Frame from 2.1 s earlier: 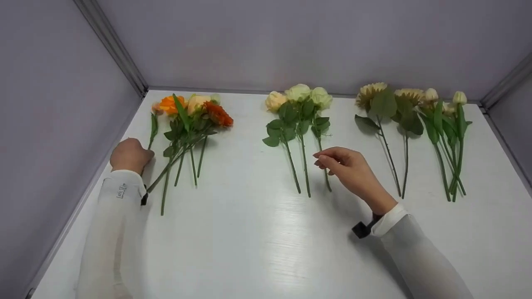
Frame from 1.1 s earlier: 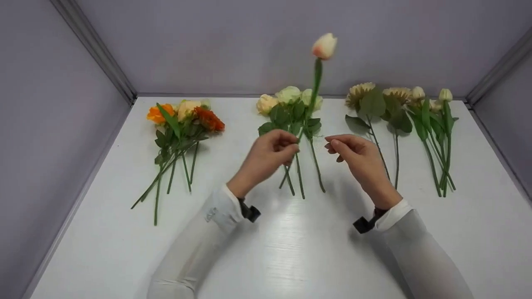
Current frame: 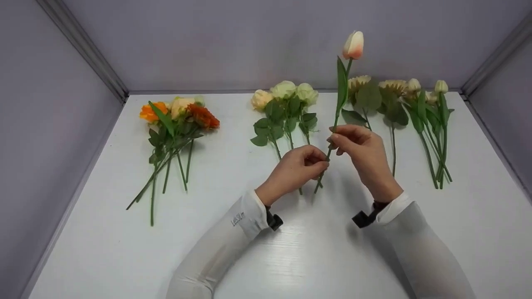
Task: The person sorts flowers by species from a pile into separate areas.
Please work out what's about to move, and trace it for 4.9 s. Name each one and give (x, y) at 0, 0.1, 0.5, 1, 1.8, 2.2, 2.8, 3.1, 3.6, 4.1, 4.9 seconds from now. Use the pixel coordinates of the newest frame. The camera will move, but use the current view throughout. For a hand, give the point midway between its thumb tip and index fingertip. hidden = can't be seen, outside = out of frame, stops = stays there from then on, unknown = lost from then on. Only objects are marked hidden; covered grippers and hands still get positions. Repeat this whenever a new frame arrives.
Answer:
pink tulip: (338, 114) (340, 114) (396, 116) (442, 129) (435, 127) (437, 131) stops
orange rose: (156, 160) (156, 160) (156, 160) (156, 160) (156, 160) (156, 160) (156, 160) (156, 160) (153, 162) (122, 151) (270, 105)
left hand: (329, 162) (331, 161) (354, 185) unknown
right hand: (333, 132) (338, 131) (395, 122) (441, 131) (434, 120) (361, 129) (310, 152) (306, 155) (306, 157) (306, 157) (295, 165)

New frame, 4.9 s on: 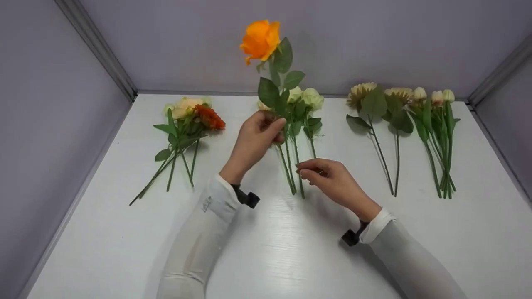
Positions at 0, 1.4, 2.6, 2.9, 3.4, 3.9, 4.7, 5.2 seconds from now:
orange rose: (277, 108) (274, 120) (286, 135) stops
white tulip: (179, 143) (179, 143) (179, 143) (179, 143) (179, 147) (167, 148) (260, 102) (345, 120)
left hand: (281, 122) (278, 134) (262, 137) (217, 135) (188, 159) (178, 159) (263, 144) (330, 164)
right hand: (299, 168) (310, 154) (310, 157) (309, 157) (308, 158) (308, 158) (319, 149) (335, 139)

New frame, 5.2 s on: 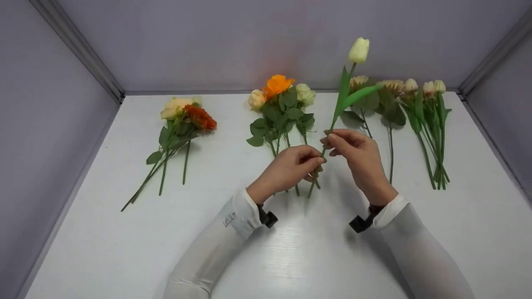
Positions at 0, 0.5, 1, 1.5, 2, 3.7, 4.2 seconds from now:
white tulip: (336, 118) (341, 116) (343, 113) (445, 116) (455, 131) (447, 137) (448, 134)
left hand: (324, 161) (327, 171) (334, 174) (356, 208) (355, 213) (348, 210) (329, 177)
right hand: (328, 135) (334, 132) (341, 132) (434, 125) (448, 135) (446, 140) (441, 114)

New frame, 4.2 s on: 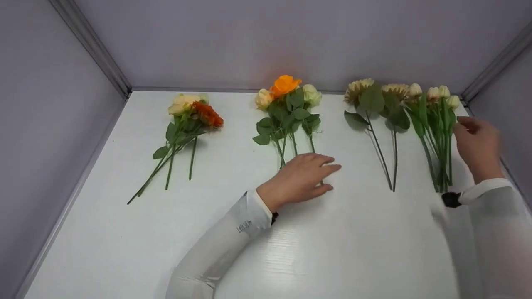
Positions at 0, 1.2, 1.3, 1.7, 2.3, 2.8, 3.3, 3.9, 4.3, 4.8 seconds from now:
peach rose: (171, 145) (171, 145) (170, 146) (171, 146) (146, 129) (183, 92) (271, 87) (305, 97) (296, 103) (266, 119)
left hand: (335, 176) (165, 149) (166, 152) (167, 153) (146, 141) (185, 115) (273, 114) (302, 127) (292, 132) (267, 136)
right hand: (446, 119) (300, 159) (299, 162) (296, 165) (296, 165) (296, 164) (294, 162) (297, 163) (295, 165) (308, 151)

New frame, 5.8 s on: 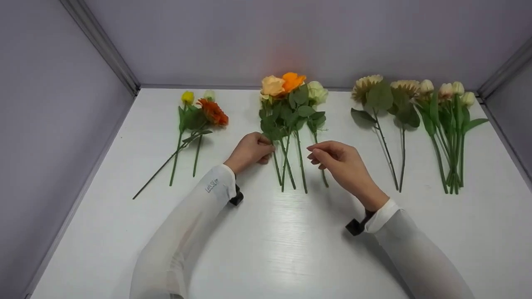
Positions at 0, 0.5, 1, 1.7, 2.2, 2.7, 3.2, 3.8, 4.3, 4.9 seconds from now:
red-orange sunflower: (182, 146) (182, 146) (182, 146) (180, 147) (177, 133) (218, 115) (331, 112) (350, 112) (353, 111) (402, 119)
left hand: (274, 146) (252, 134) (174, 147) (164, 165) (162, 156) (211, 141) (313, 147) (332, 159) (339, 167) (355, 193)
right hand: (311, 150) (309, 151) (290, 171) (278, 193) (281, 188) (295, 166) (327, 134) (339, 130) (351, 129) (402, 127)

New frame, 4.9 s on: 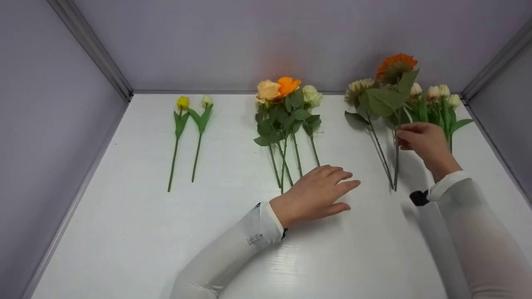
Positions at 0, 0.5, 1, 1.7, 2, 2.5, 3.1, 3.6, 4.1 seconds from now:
yellow tulip: (177, 142) (177, 142) (177, 142) (177, 142) (177, 142) (176, 142) (173, 141) (224, 110) (294, 111)
left hand: (354, 194) (352, 195) (346, 187) (259, 127) (204, 135) (172, 146) (174, 142) (226, 116) (293, 120)
right hand: (395, 128) (386, 133) (396, 123) (307, 155) (282, 182) (280, 188) (281, 187) (290, 173) (301, 159)

